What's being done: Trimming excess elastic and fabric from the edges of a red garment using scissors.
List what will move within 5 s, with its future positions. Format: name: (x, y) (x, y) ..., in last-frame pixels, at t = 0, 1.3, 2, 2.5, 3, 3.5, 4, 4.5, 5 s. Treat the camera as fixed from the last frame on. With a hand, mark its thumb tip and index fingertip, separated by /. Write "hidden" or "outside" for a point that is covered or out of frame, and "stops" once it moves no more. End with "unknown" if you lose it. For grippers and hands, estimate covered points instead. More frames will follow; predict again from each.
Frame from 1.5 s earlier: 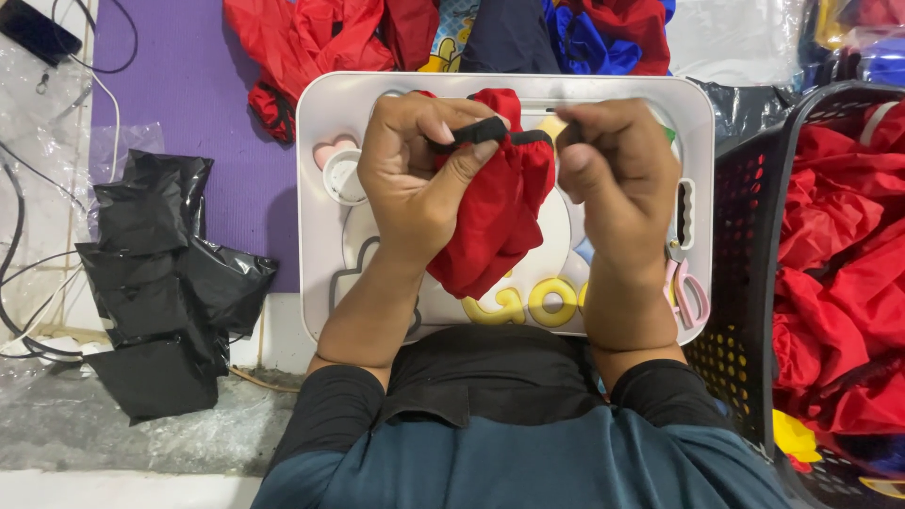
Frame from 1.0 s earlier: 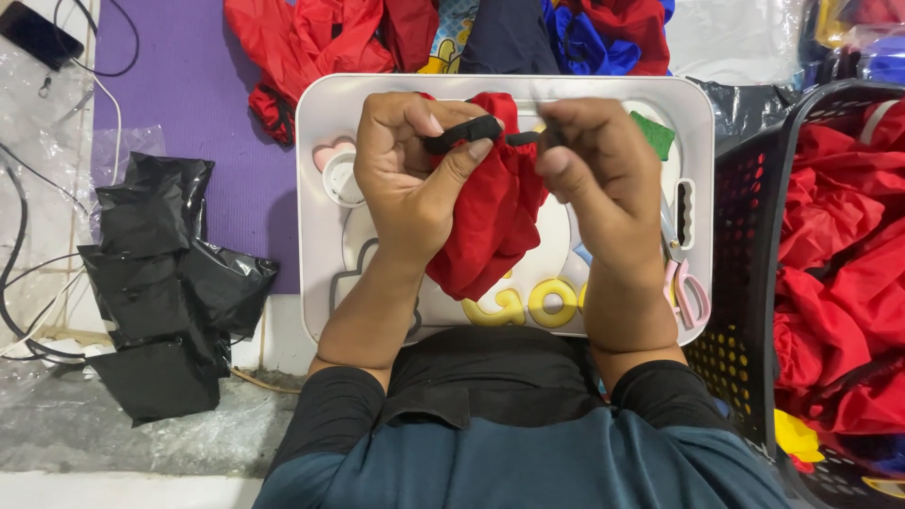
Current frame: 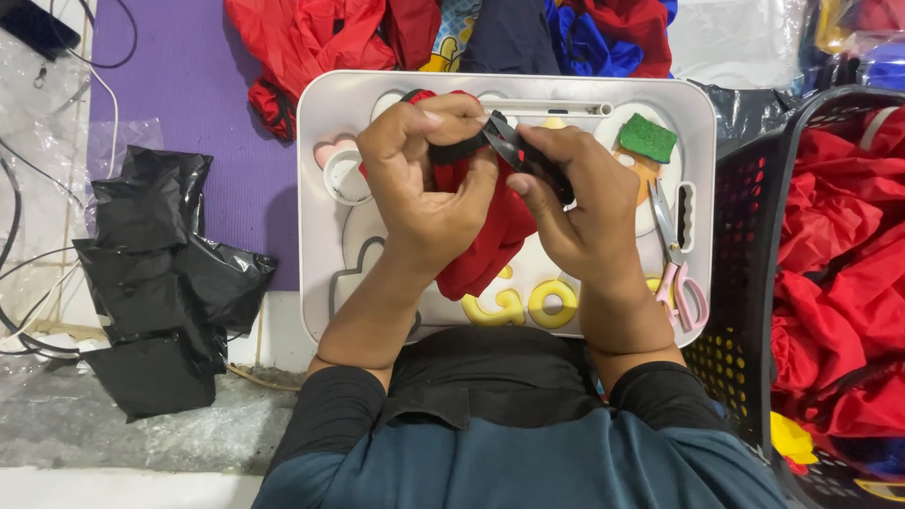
red garment with black elastic trim: (492, 226) (498, 212) (502, 212) (513, 219) (515, 210) (507, 208) (507, 216) (503, 215) (519, 202)
black thread snips: (526, 156) (541, 139) (543, 146) (590, 186) (599, 174) (594, 178) (607, 174) (592, 159) (595, 148)
left hand: (479, 149)/(434, 125) (482, 143)/(434, 131) (485, 144)/(446, 132) (520, 174)/(516, 132) (508, 139)/(517, 123) (490, 131)/(520, 118) (514, 161)/(522, 128) (523, 144)/(523, 137) (499, 133)/(491, 124)
right hand: (515, 177)/(527, 133) (548, 160)/(545, 131) (541, 165)/(542, 133) (544, 162)/(550, 142) (562, 146)/(561, 127) (565, 141)/(544, 134) (562, 140)/(559, 135) (543, 142)/(543, 142) (553, 152)/(566, 122)

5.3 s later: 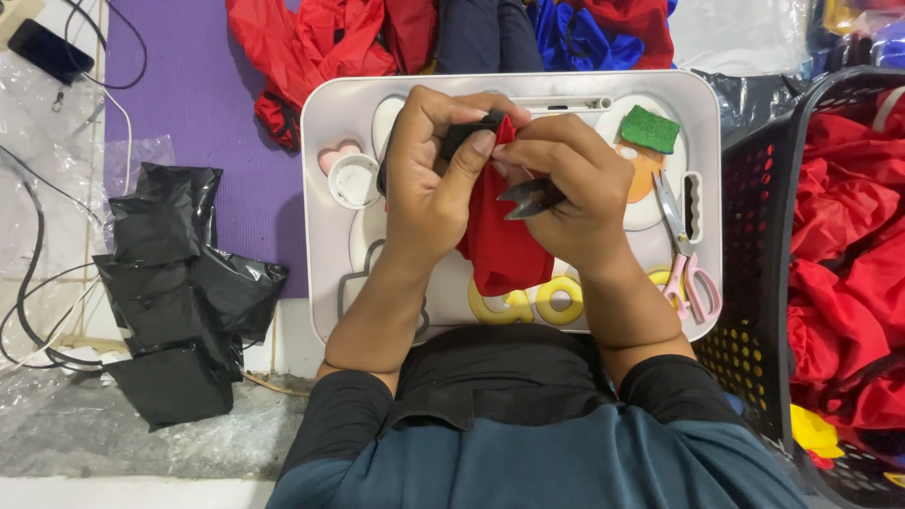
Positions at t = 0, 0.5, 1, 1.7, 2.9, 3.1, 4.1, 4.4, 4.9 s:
red garment with black elastic trim: (495, 226) (504, 208) (491, 246) (489, 251) (483, 275) (483, 275) (484, 250) (486, 256) (481, 267)
black thread snips: (534, 197) (563, 126) (523, 148) (519, 152) (523, 153) (523, 153) (545, 145) (523, 147) (521, 145)
left hand: (486, 133)/(475, 125) (455, 123)/(447, 115) (473, 136)/(467, 126) (478, 147)/(475, 136) (491, 164)/(492, 144) (485, 157)/(497, 135) (477, 144)/(474, 135) (488, 148)/(485, 138) (485, 152)/(483, 138)
right hand: (504, 154)/(502, 152) (562, 148)/(561, 108) (525, 168)/(522, 126) (517, 171)/(520, 137) (533, 164)/(531, 130) (521, 173)/(522, 129) (545, 169)/(533, 123) (531, 166)/(527, 128) (528, 160)/(524, 123)

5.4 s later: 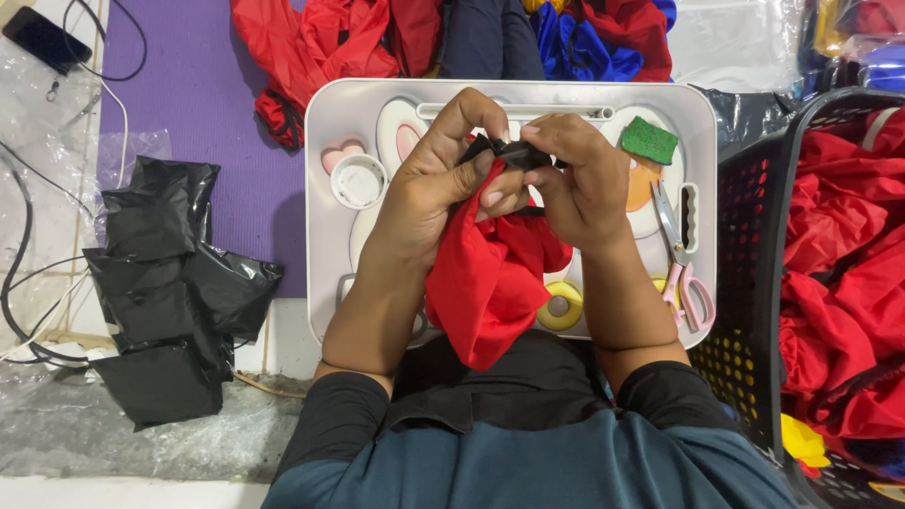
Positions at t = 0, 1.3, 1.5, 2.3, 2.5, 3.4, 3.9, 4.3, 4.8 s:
red garment with black elastic trim: (488, 271) (486, 275) (485, 279) (483, 280) (482, 280) (489, 248) (494, 216) (499, 210) (510, 208)
black thread snips: (526, 156) (531, 155) (530, 153) (536, 157) (533, 155) (557, 145) (542, 144) (560, 143) (592, 146)
left hand: (495, 157)/(496, 144) (489, 157)/(494, 146) (492, 159)/(497, 146) (495, 160)/(498, 144) (494, 158)/(496, 144) (499, 150)/(495, 142) (492, 145)/(497, 133) (493, 148)/(497, 138) (503, 142)/(479, 138)
right hand: (534, 170)/(534, 137) (536, 173)/(542, 133) (533, 172)/(539, 134) (542, 172)/(545, 140) (537, 173)/(545, 136) (554, 167)/(556, 124) (544, 157)/(550, 123) (558, 159)/(563, 124) (540, 174)/(583, 133)

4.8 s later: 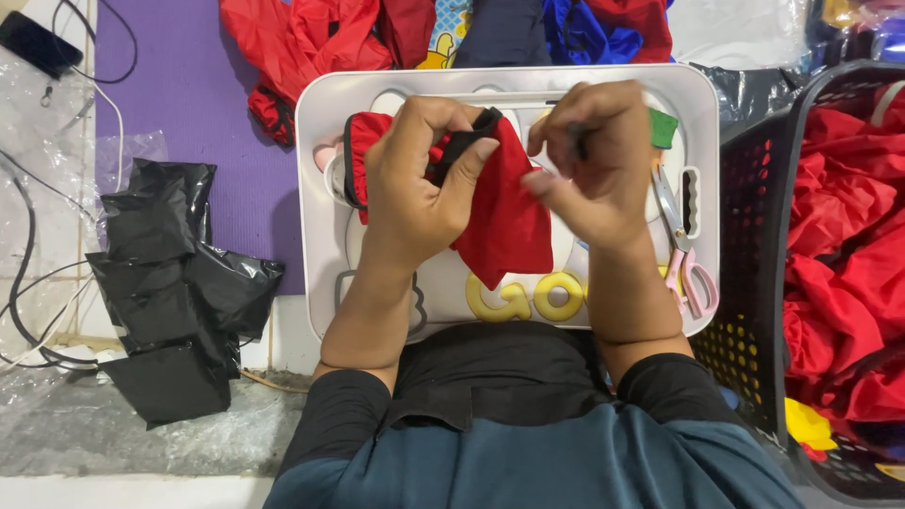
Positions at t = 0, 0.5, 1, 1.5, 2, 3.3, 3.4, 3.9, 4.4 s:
red garment with black elastic trim: (498, 205) (515, 200) (502, 221) (497, 215) (507, 203) (496, 191) (493, 181) (496, 199) (486, 209)
black thread snips: (580, 139) (572, 155) (526, 177) (534, 161) (546, 147) (585, 137) (575, 147) (542, 157) (538, 179)
left hand: (489, 137)/(463, 134) (485, 165)/(498, 147) (483, 168)/(498, 135) (480, 136)/(492, 126) (509, 125)/(472, 139) (454, 109)/(459, 91) (451, 107)/(456, 91) (476, 116)/(484, 109) (487, 118)/(487, 137)
right hand: (528, 169)/(570, 125) (543, 125)/(545, 111) (481, 180)/(511, 152) (496, 142)/(521, 126) (521, 130)/(532, 125) (531, 123)/(542, 132) (522, 137)/(532, 138) (503, 128)/(534, 134) (495, 142)/(518, 135)

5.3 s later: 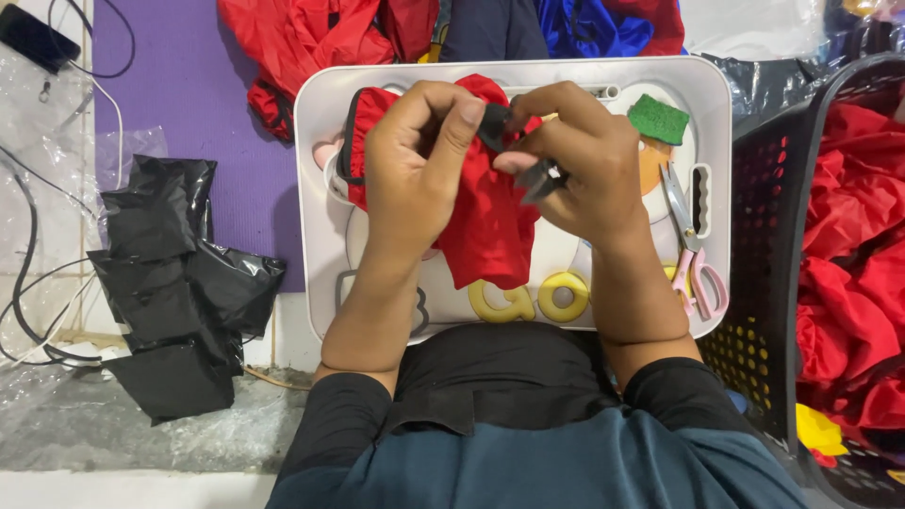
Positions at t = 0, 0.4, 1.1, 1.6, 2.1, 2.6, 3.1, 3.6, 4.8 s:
red garment with black elastic trim: (484, 205) (494, 206) (506, 208) (511, 202) (501, 195) (491, 208) (481, 224) (479, 225) (475, 228)
black thread snips: (540, 180) (556, 157) (587, 148) (582, 135) (570, 117) (575, 114) (547, 138) (559, 132) (538, 140)
left hand: (473, 101)/(480, 117) (493, 118)/(493, 139) (512, 147)/(508, 138) (506, 145)/(500, 151) (475, 127)/(477, 120) (468, 128)/(474, 124) (471, 134)/(477, 129) stops
right hand: (503, 159)/(529, 164) (513, 123)/(512, 110) (526, 131)/(534, 118) (521, 124)/(568, 124) (554, 133)/(555, 96) (565, 134)/(572, 92) (538, 160)/(537, 116) (552, 155)/(551, 107) (535, 167)/(531, 120)

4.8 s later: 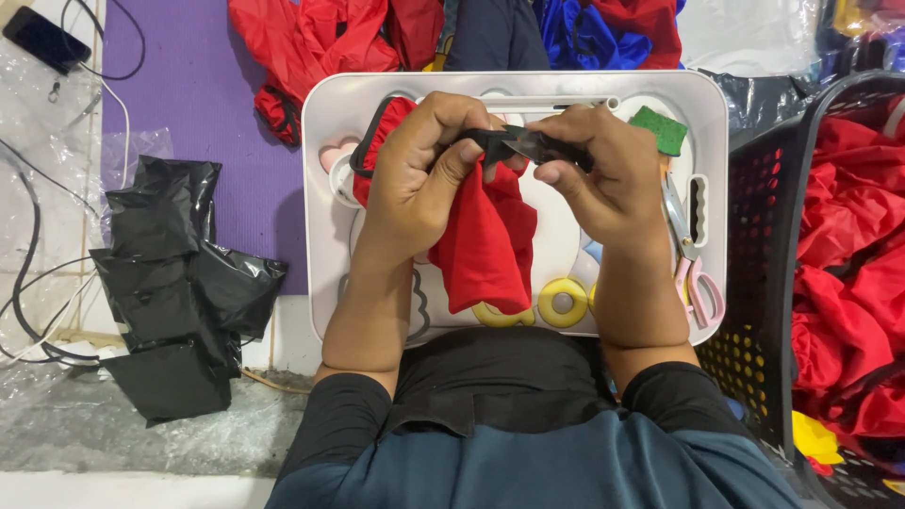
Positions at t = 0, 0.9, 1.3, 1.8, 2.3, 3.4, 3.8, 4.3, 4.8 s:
red garment with black elastic trim: (484, 229) (492, 244) (499, 236) (519, 206) (513, 211) (533, 164) (517, 182) (527, 173) (510, 219)
black thread snips: (544, 147) (591, 146) (583, 139) (623, 111) (598, 123) (628, 120) (547, 120) (589, 120) (626, 168)
left hand: (477, 138)/(489, 138) (523, 158)/(523, 149) (525, 154)/(532, 138) (508, 143)/(510, 153) (517, 145)/(525, 131) (508, 137)/(507, 90) (510, 134)/(515, 99) (513, 134)/(512, 98) (507, 162)/(536, 151)
right hand: (541, 172)/(538, 128) (545, 169)/(577, 116) (530, 144)/(547, 131) (581, 125)/(574, 102) (559, 118)/(553, 105) (599, 142)/(641, 92) (548, 141)/(570, 108) (579, 138)/(603, 98) (567, 152)/(575, 114)

